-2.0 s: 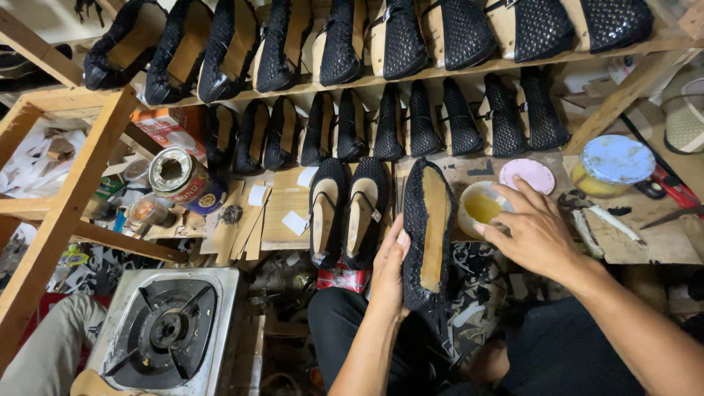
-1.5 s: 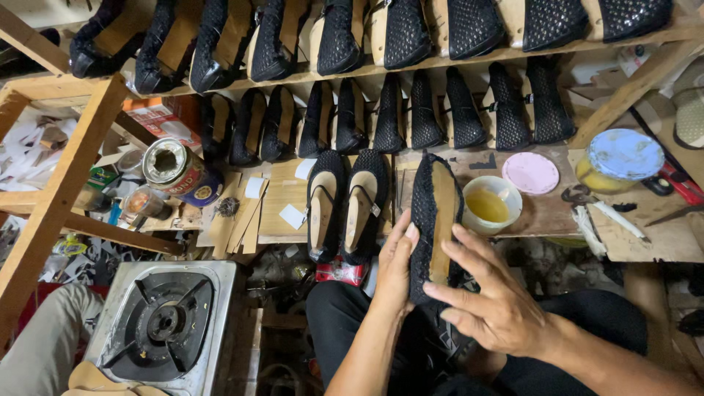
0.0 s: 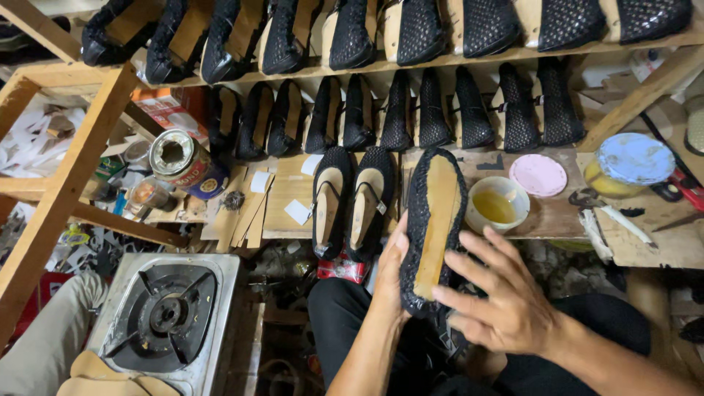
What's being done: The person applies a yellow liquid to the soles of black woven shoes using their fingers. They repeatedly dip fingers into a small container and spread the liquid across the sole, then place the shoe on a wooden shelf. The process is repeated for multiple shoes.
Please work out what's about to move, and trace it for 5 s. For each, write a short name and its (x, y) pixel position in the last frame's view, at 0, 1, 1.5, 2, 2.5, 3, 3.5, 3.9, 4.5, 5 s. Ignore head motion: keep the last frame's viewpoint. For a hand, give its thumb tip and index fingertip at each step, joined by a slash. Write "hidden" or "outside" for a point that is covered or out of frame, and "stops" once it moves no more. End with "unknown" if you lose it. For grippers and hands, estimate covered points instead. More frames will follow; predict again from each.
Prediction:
black woven shoe on a last: (433, 231) (420, 252) (431, 256) (410, 254) (409, 262) (421, 254) (423, 261) (424, 255) (441, 273) (435, 244)
left hand: (400, 235)/(420, 204) (391, 265)/(406, 222) (409, 269)/(417, 230) (388, 261)/(396, 227) (379, 271)/(399, 233) (394, 264)/(412, 225) (394, 269)/(410, 232) (397, 265)/(410, 226) (416, 282)/(428, 239) (414, 252)/(415, 223)
right hand: (456, 318)/(440, 292) (495, 201)/(497, 202) (453, 258)/(447, 224) (478, 234)/(477, 193) (479, 207)/(488, 201) (443, 305)/(425, 287) (442, 337)/(425, 319) (459, 278)/(452, 250) (483, 234)/(477, 205) (454, 324)/(439, 292)

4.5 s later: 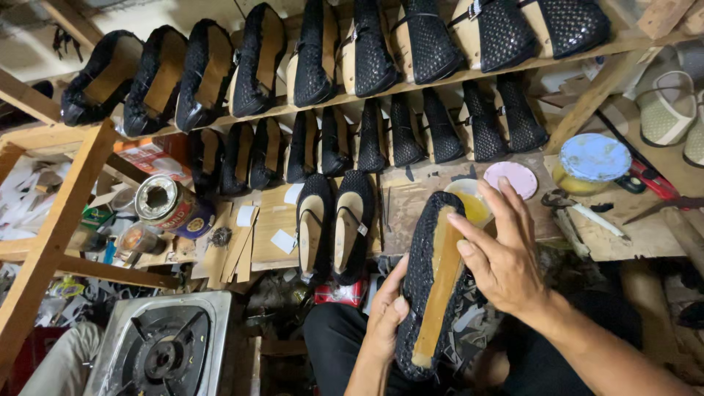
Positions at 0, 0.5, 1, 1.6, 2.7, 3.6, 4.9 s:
black woven shoe on a last: (432, 286) (425, 258) (406, 222) (432, 126) outside outside hidden
left hand: (405, 299)/(414, 255) (402, 269)/(401, 239) (403, 238)/(375, 208) (368, 212)/(350, 190) (371, 223)/(356, 203) (368, 224)/(351, 201) outside
right hand: (463, 244)/(454, 217) (446, 338)/(427, 307) (435, 320)/(460, 244) (474, 224)/(504, 147) outside (464, 209)/(458, 179) (460, 313)/(456, 289)

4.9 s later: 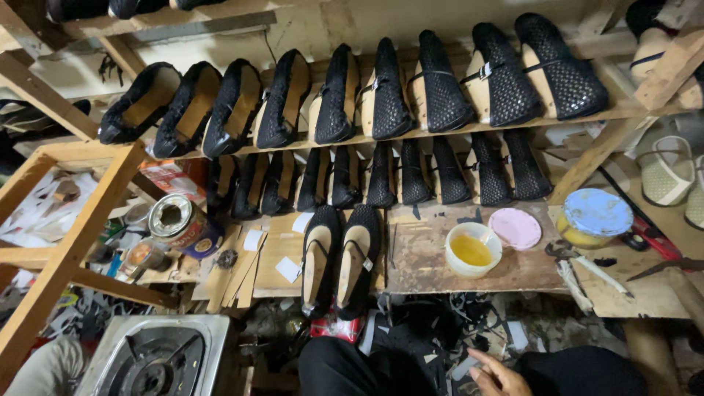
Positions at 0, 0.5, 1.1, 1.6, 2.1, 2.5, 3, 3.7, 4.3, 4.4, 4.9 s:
black woven shoe on a last: (359, 260) (360, 253) (375, 299) (418, 322) (438, 319) (442, 326) (387, 321) (432, 340) (438, 348) (432, 342) (421, 339)
left hand: outside (363, 265)/(346, 234) (352, 302)/(357, 274) (386, 311)/(410, 292) (413, 307)/(429, 282) (416, 313)/(435, 288) (355, 294)/(390, 289) (403, 296)/(429, 281) (416, 306)/(442, 287) (404, 306)/(428, 282) (386, 291)/(415, 285)
right hand: (459, 359)/(456, 333) (482, 314)/(485, 291) (460, 285)/(471, 257) (472, 262)/(485, 267) (446, 365)/(427, 326) (448, 350)/(433, 328) (452, 277)/(460, 243) (449, 371)/(428, 327) (450, 327)/(435, 310) (452, 322)/(441, 304) (457, 274)/(473, 264)

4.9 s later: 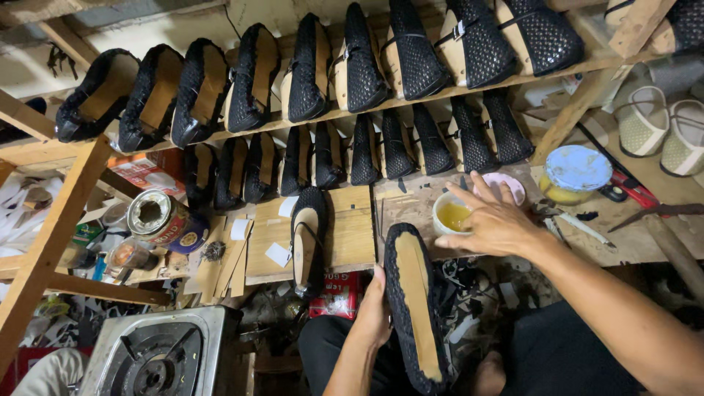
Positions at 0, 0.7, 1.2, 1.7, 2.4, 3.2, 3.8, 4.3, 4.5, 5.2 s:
black woven shoe on a last: (416, 308) (431, 316) (431, 319) (417, 312) (425, 310) (426, 313) (416, 308) (422, 304) (428, 305) (410, 294)
left hand: (378, 266)/(407, 258) (402, 270)/(426, 252) (406, 275)/(425, 253) (382, 275)/(410, 259) (401, 289)/(415, 254) (403, 286)/(414, 257) (376, 291)/(397, 257) (399, 304)/(403, 260) (406, 306)/(408, 258) (362, 294)/(377, 256)
right hand: (446, 242)/(461, 231) (437, 289)/(423, 255) (437, 292)/(423, 277) (439, 237)/(449, 211) (439, 285)/(422, 252) (433, 284)/(421, 266) (439, 242)/(450, 223) (454, 264)/(434, 251) (426, 277)/(414, 252) (450, 289)/(435, 265)

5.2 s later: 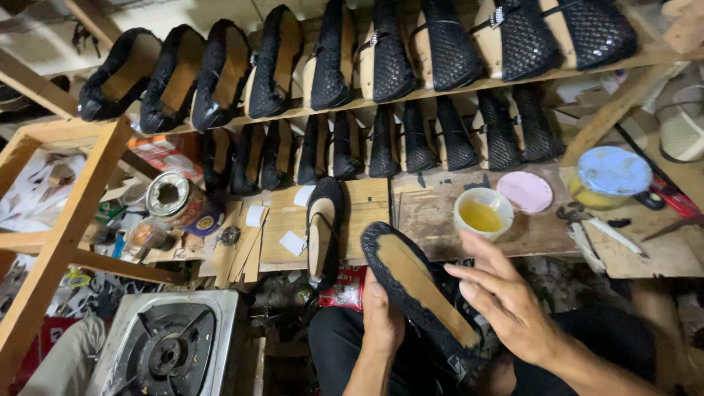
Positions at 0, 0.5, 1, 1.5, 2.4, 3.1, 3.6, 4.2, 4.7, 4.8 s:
black woven shoe on a last: (424, 291) (411, 305) (404, 282) (420, 266) (433, 273) (435, 273) (411, 279) (405, 288) (433, 291) (431, 287)
left hand: (374, 289)/(391, 251) (344, 285)/(409, 266) (376, 278)/(392, 245) (397, 260)/(401, 233) (410, 261)/(413, 238) (413, 272)/(412, 237) (380, 277)/(390, 245) (378, 283)/(384, 248) (407, 281)/(413, 248) (408, 278)/(411, 244)
right hand: (466, 289)/(451, 264) (485, 233)/(474, 205) (455, 234)/(458, 197) (470, 287)/(452, 288) (440, 342)/(425, 320) (445, 335)/(430, 317) (459, 281)/(453, 264) (471, 207)/(487, 219) (452, 286)/(435, 256) (452, 292)/(435, 263)

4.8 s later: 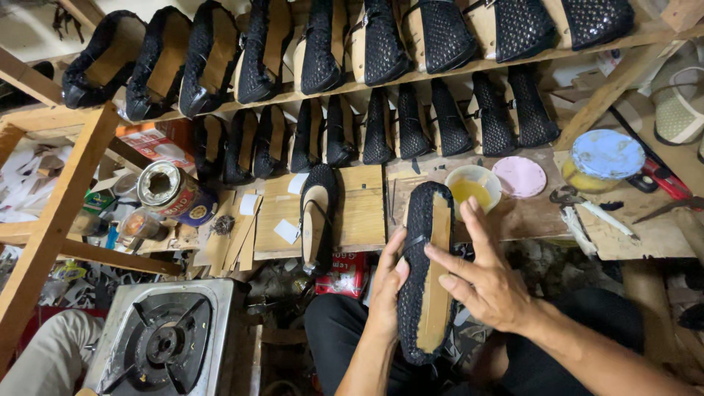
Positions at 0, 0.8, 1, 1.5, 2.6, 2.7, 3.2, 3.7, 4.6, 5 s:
black woven shoe on a last: (427, 273) (409, 267) (407, 262) (417, 249) (438, 274) (437, 279) (408, 285) (412, 288) (420, 294) (406, 298)
left hand: (403, 264)/(407, 231) (386, 255)/(385, 229) (384, 252)/(384, 225) (394, 238)/(395, 209) (413, 265)/(417, 230) (411, 269)/(417, 233) (382, 272)/(394, 241) (387, 275)/(400, 245) (402, 282)/(414, 248) (383, 286)/(399, 256)
right hand: (447, 277)/(431, 249) (452, 252)/(450, 235) (445, 218)/(459, 186) (459, 267)/(446, 244) (449, 280)/(438, 264) (453, 262)/(443, 248) (458, 223)/(463, 188) (479, 228)/(460, 225) (448, 261)/(435, 243) (472, 223)/(482, 206)

